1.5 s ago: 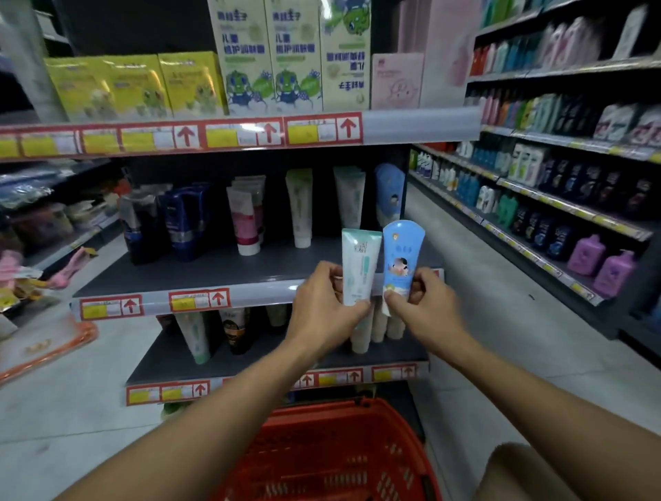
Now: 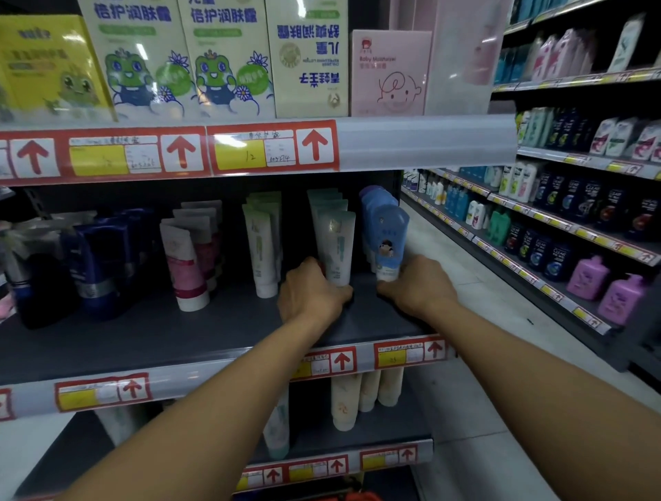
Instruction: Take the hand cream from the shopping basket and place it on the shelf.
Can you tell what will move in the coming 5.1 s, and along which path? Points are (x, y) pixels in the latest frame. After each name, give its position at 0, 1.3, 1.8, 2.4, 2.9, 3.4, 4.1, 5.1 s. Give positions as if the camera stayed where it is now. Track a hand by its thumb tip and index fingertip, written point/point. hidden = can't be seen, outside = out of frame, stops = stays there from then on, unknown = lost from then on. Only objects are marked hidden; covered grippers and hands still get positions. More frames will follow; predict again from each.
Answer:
left hand: (351, 288)/(322, 271) (349, 279)/(320, 263) (345, 292)/(318, 269) (259, 309)/(261, 299) (94, 347)/(92, 337) outside (27, 307)/outside (47, 314)/(19, 314)
right hand: (377, 286)/(393, 278) (375, 281)/(398, 271) (388, 265)/(411, 259) (362, 284)/(375, 291) (230, 316)/(246, 317) (79, 339)/(100, 337) (77, 318)/(129, 291) (85, 313)/(129, 299)

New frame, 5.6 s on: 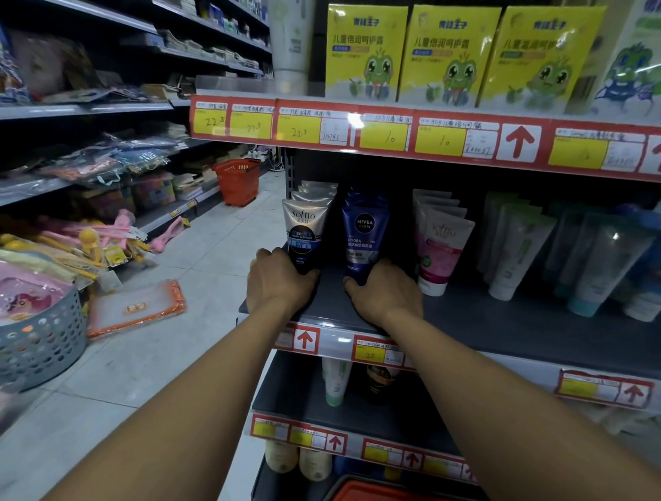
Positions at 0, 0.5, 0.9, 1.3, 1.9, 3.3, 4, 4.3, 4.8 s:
left hand: (319, 268)/(287, 261) (317, 267)/(284, 259) (317, 268)/(283, 258) (307, 257)/(288, 248) (372, 278)/(373, 283) (449, 281)/(414, 273) (449, 284)/(414, 277) (452, 285)/(414, 275) (453, 286)/(409, 272)
right hand: (347, 274)/(376, 270) (346, 273)/(376, 269) (345, 274)/(374, 268) (357, 265)/(375, 274) (439, 295)/(445, 312) (490, 287)/(530, 287) (501, 290)/(521, 291) stops

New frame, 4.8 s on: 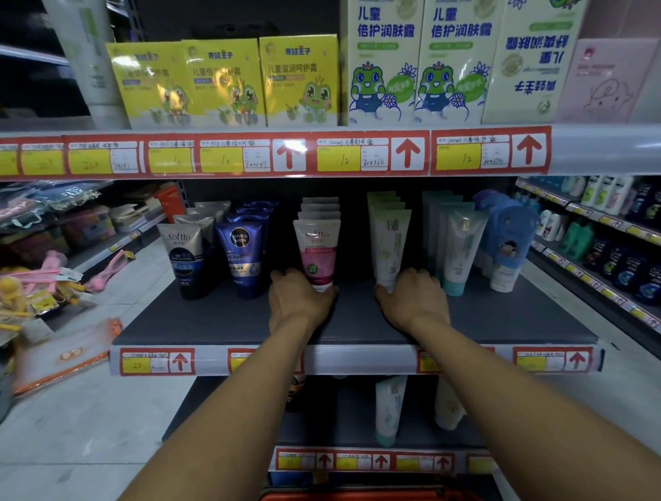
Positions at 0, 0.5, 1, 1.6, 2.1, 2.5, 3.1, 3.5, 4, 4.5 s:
left hand: (335, 285)/(300, 278) (334, 284)/(302, 279) (335, 284)/(302, 278) (335, 288)/(319, 270) (405, 301)/(400, 288) (466, 297)/(452, 279) (468, 286)/(433, 274) stops
right hand: (379, 281)/(405, 282) (379, 282)/(406, 282) (378, 281)/(405, 280) (390, 269)/(410, 287) (483, 288)/(499, 315) (521, 298)/(533, 299) (487, 282)/(522, 279) (498, 283)/(520, 283) (501, 281)/(524, 282) (503, 280)/(521, 283)

